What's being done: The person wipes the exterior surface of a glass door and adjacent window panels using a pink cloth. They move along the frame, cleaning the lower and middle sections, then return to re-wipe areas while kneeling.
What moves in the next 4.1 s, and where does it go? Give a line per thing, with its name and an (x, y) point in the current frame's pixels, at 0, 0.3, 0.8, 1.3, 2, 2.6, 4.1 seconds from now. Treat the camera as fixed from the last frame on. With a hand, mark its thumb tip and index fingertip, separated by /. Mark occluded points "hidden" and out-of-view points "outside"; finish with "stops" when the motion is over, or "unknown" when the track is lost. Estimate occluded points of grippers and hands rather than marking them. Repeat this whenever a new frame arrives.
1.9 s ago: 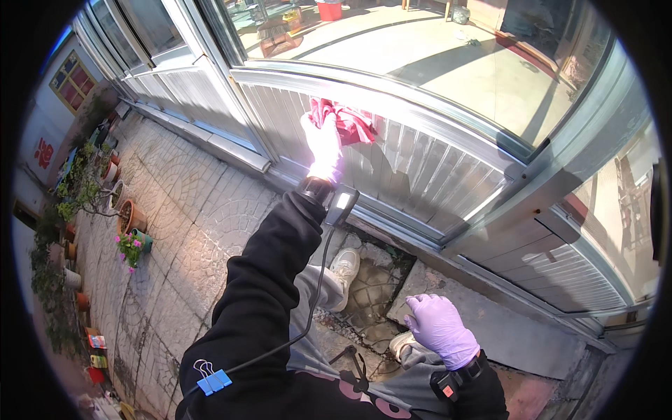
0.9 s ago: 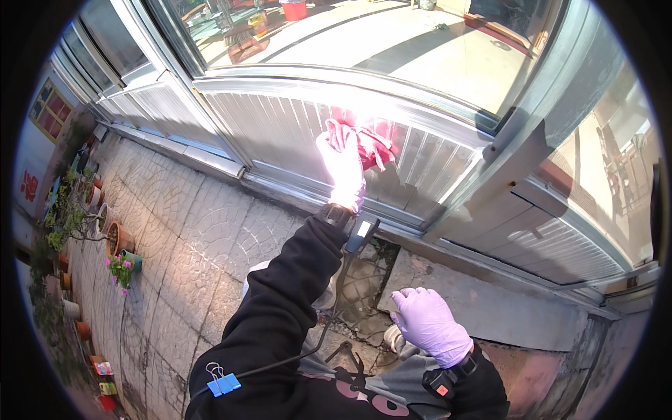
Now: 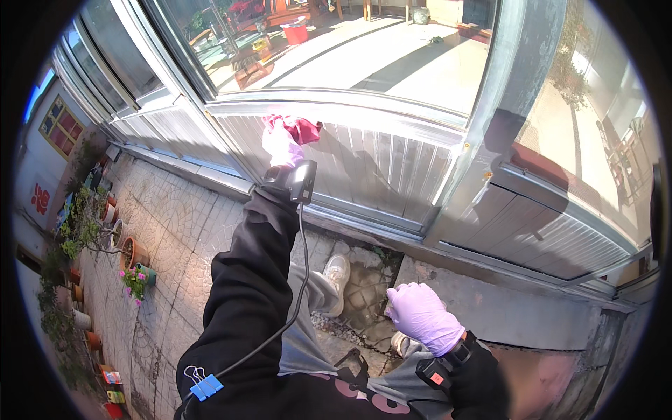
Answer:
pink cloth: (297, 129) (432, 166) (427, 161) (418, 214) (384, 143) (409, 231) (391, 221)
left hand: (281, 112)/(280, 109) (419, 150)/(408, 140) (411, 142)/(410, 137) (414, 203)/(400, 201) (365, 130)/(358, 127) (399, 219)/(396, 218) (377, 212)/(376, 216)
right hand: (389, 310)/(397, 303) (387, 313)/(393, 305) (383, 320)/(387, 313) (390, 319)/(391, 318) (389, 326)/(395, 318) (382, 326)/(387, 315) (379, 322)/(383, 311)

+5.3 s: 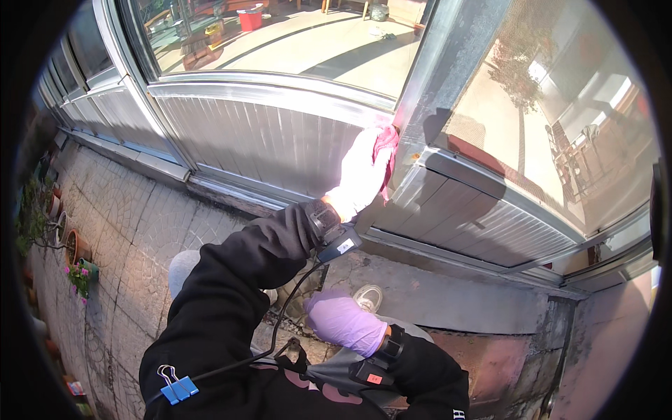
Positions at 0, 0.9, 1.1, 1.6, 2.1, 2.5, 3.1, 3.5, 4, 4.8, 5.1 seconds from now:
pink cloth: (385, 152) (409, 143) (400, 156) outside (347, 208) (249, 220) (234, 216) (213, 226) (200, 280) (73, 341) hidden
black folding stool with patterned seat: hidden hidden hidden hidden hidden hidden hidden hidden (205, 347) (73, 213) (73, 191)
left hand: (384, 149)/(385, 136) (405, 157)/(419, 141) (397, 175)/(405, 156) (487, 9)/outside (353, 187)/(352, 179) (232, 198)/(241, 203) (224, 207)/(229, 207) (203, 221)/(209, 223) (191, 278)/(195, 279) (67, 342)/(72, 345) unknown
right hand: (313, 318)/(316, 311) (308, 319)/(313, 311) (308, 321)/(310, 308) (309, 324)/(310, 316) (331, 290)/(335, 287) (322, 293)/(325, 283) (280, 321)/(285, 317) (275, 345)/(288, 336) (275, 379)/(290, 372) (135, 214)/(148, 206) (125, 195)/(143, 183)

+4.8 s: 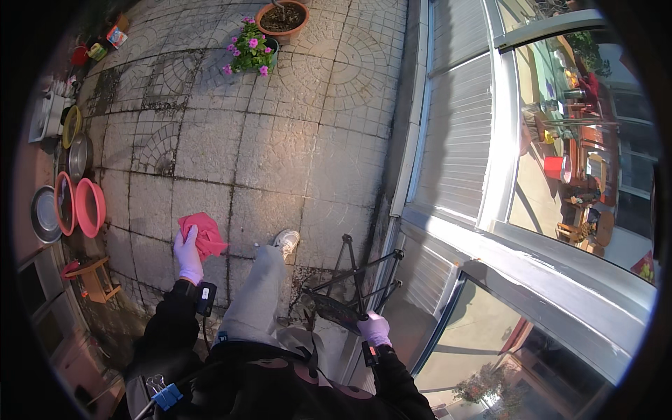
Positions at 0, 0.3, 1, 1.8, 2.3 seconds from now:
pink cloth: (205, 235) (157, 225) (267, 37) (336, 65) (336, 77)
black folding stool with patterned seat: (349, 292) (368, 287) (351, 177) (334, 83) (346, 90)
left hand: (192, 224)/(193, 221) (139, 208)/(142, 206) (263, 19)/(263, 25) (335, 58)/(333, 61) (332, 67)/(329, 71)
right hand: (358, 320)/(364, 318) (369, 312)/(378, 311) (365, 293)/(365, 300) (319, 172)/(319, 181) (394, 159)/(395, 164)

